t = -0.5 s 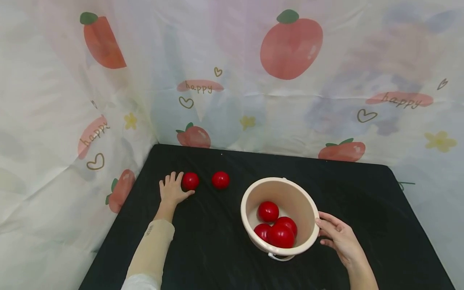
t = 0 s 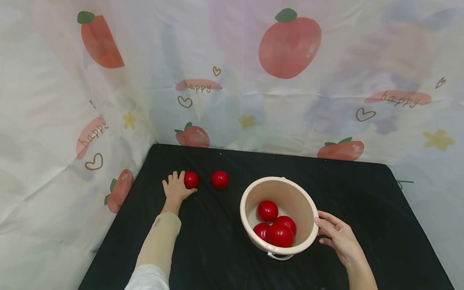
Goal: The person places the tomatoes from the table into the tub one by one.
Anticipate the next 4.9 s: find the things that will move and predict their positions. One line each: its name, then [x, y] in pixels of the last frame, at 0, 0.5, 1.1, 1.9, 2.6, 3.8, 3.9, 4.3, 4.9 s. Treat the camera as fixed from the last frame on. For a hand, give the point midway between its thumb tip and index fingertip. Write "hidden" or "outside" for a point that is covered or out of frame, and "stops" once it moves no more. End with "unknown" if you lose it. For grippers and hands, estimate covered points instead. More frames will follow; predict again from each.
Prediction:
red tomato: [191, 180] [193, 179] [216, 167] [266, 187] [281, 211] stops
left hand: [199, 179] [200, 178] [223, 168] [272, 186] [287, 210] [288, 207] [288, 207] [288, 203] [240, 164]

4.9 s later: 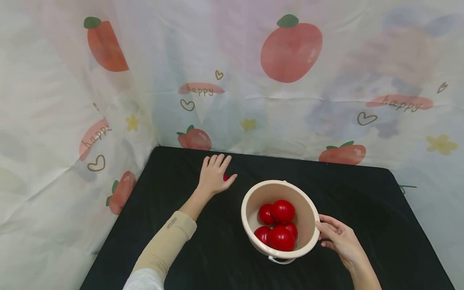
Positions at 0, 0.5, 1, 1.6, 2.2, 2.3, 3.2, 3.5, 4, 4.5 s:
red tomato: [225, 178] [225, 178] [225, 178] [221, 183] [236, 169] [242, 171] [267, 211] [269, 218] [264, 221] hidden
left hand: [241, 167] [228, 177] [229, 181] [229, 182] [243, 170] [249, 171] [274, 208] [275, 215] [272, 218] unknown

